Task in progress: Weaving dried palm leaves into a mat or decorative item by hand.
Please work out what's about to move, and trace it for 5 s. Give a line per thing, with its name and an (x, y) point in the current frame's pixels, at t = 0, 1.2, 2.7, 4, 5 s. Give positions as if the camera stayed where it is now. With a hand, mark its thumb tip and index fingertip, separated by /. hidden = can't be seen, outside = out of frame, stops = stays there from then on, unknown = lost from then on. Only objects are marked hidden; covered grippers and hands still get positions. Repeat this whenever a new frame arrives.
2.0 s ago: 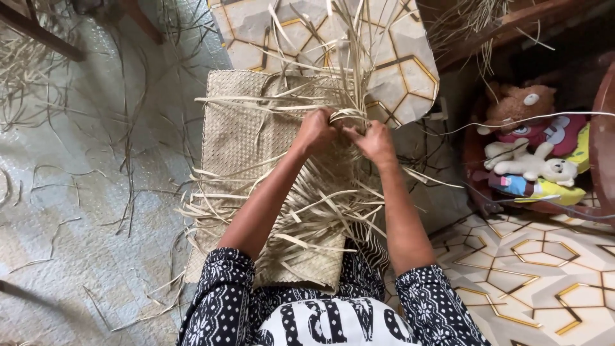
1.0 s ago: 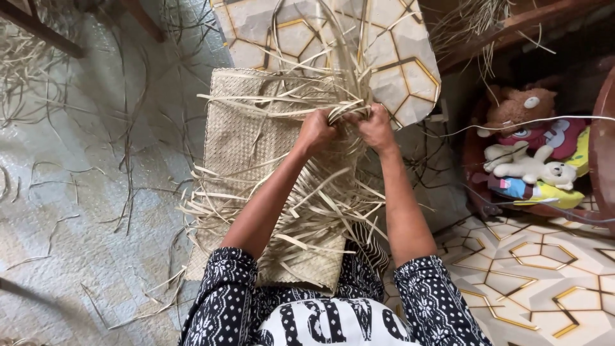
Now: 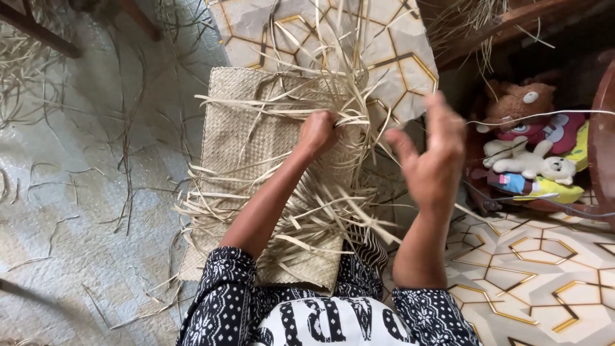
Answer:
partly woven palm leaf mat: (282, 176) (274, 190) (281, 179) (275, 178) (267, 179)
left hand: (339, 132)/(336, 133) (331, 145)/(331, 142) (315, 144)/(302, 147) (328, 130)/(320, 137) (212, 136)/(225, 129)
right hand: (373, 138)/(413, 106) (436, 256)/(448, 241) (332, 186)/(349, 164) (286, 172)/(283, 175) (325, 125)/(326, 120)

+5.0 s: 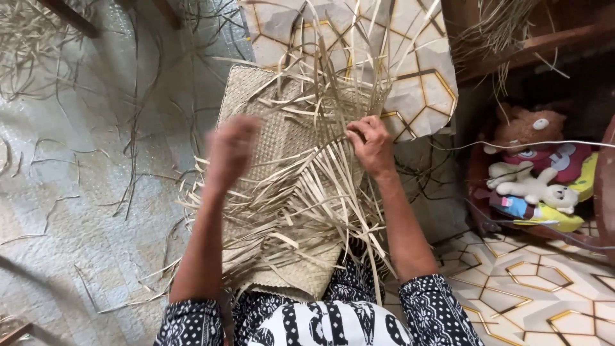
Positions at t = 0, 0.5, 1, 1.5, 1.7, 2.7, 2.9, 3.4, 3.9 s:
left hand: (240, 132)/(253, 127) (201, 165)/(198, 165) (160, 172)/(155, 137) (318, 148)/(323, 148) (315, 148)/(325, 147) (320, 150)/(321, 146) (322, 149)/(323, 147) (326, 151)/(330, 148) (331, 146)/(328, 146)
right hand: (348, 132)/(350, 127) (345, 136)/(347, 134) (347, 135)/(347, 128) (335, 132)/(335, 129) (323, 136)/(321, 135) (327, 161)/(330, 164) (334, 147)/(332, 151) (330, 142)/(338, 144) (344, 147)/(352, 158)

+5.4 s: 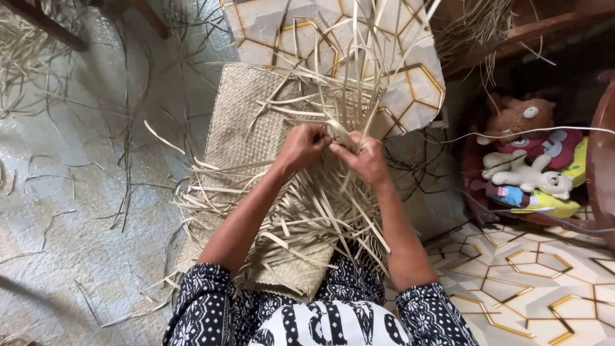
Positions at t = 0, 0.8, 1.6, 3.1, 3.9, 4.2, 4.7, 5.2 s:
left hand: (328, 145)/(326, 146) (333, 144)/(328, 143) (333, 144)/(328, 146) (338, 144)/(332, 146) (337, 143)/(339, 141) (339, 144)/(346, 141) (341, 141)/(340, 142) (342, 140)/(347, 138)
right hand: (330, 151)/(338, 151) (334, 127)/(337, 133) (332, 152)/(338, 148) (343, 127)/(348, 121) (344, 146)/(351, 158) (345, 144)/(346, 147) (339, 132)/(349, 119) (341, 133)/(354, 129)

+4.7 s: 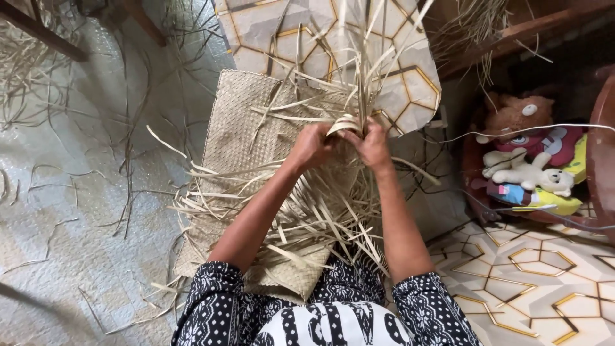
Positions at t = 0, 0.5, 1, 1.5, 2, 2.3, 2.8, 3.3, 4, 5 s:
left hand: (338, 144)/(337, 145) (338, 142)/(343, 140) (336, 143)/(338, 139) (340, 144)/(343, 144) (335, 148)/(345, 145) (337, 139)/(342, 138) (340, 144)/(346, 142) (339, 140)/(343, 139) (343, 136)/(340, 137) (269, 15)/(273, 13)
right hand: (335, 134)/(345, 122) (337, 136)/(350, 131) (345, 150)/(357, 167) (333, 137)/(344, 131) (340, 133)/(349, 127) (339, 152)/(349, 150) (348, 138)/(352, 135) (344, 127)/(354, 122) (381, 133)/(437, 100) (367, 169)/(359, 155)

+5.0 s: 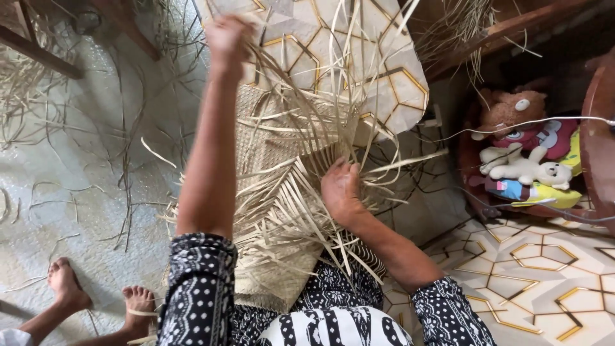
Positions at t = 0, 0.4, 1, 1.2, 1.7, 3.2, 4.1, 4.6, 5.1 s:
partly woven palm leaf mat: (274, 190) (269, 192) (266, 191) (268, 190) (266, 189) (264, 191) stops
left hand: (248, 29)/(251, 27) (224, 78)/(216, 91) (336, 162)/(340, 160) (345, 177)/(353, 174) (346, 181)/(348, 166) (213, 131)/(216, 127) (352, 228)/(342, 224) (352, 234)/(338, 232) (354, 234)/(335, 231)
right hand: (354, 173)/(346, 160) (339, 188)/(342, 159) (332, 194)/(339, 167) (329, 203)/(341, 179) (350, 181)/(349, 163) (345, 135)/(345, 132) (372, 177)/(381, 191) (368, 195)/(364, 203) (408, 157)/(408, 153)

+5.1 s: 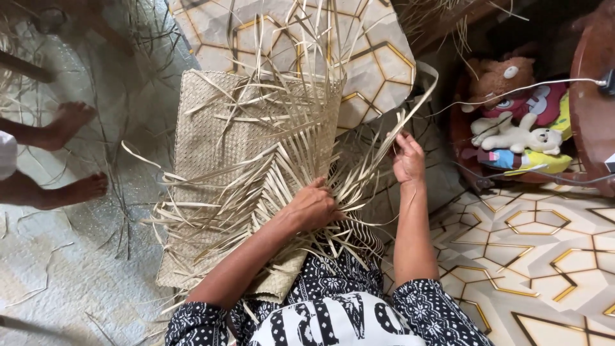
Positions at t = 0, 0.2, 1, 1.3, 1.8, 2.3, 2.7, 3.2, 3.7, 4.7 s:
long dried palm leaf strip: (396, 133) (407, 138) (398, 151) (477, 158) (309, 151) (293, 134) (201, 132) (196, 153) (293, 161) (276, 167)
left hand: (348, 219)/(329, 217) (347, 222)/(329, 215) (345, 202)/(334, 204) (343, 211)/(332, 214) (321, 157)/(321, 143) (249, 124)/(255, 127) (101, 129)/(87, 129) outside (284, 170)/(287, 172) (235, 179)/(238, 181)
right hand: (398, 135)/(398, 131) (417, 122)/(418, 113) (402, 126)/(397, 127) (585, 111)/(577, 109) (326, 150)/(322, 150) (352, 138)/(345, 137) (395, 144)/(388, 142) (451, 150)/(443, 146) (297, 161)/(293, 157) (310, 157)/(306, 154)

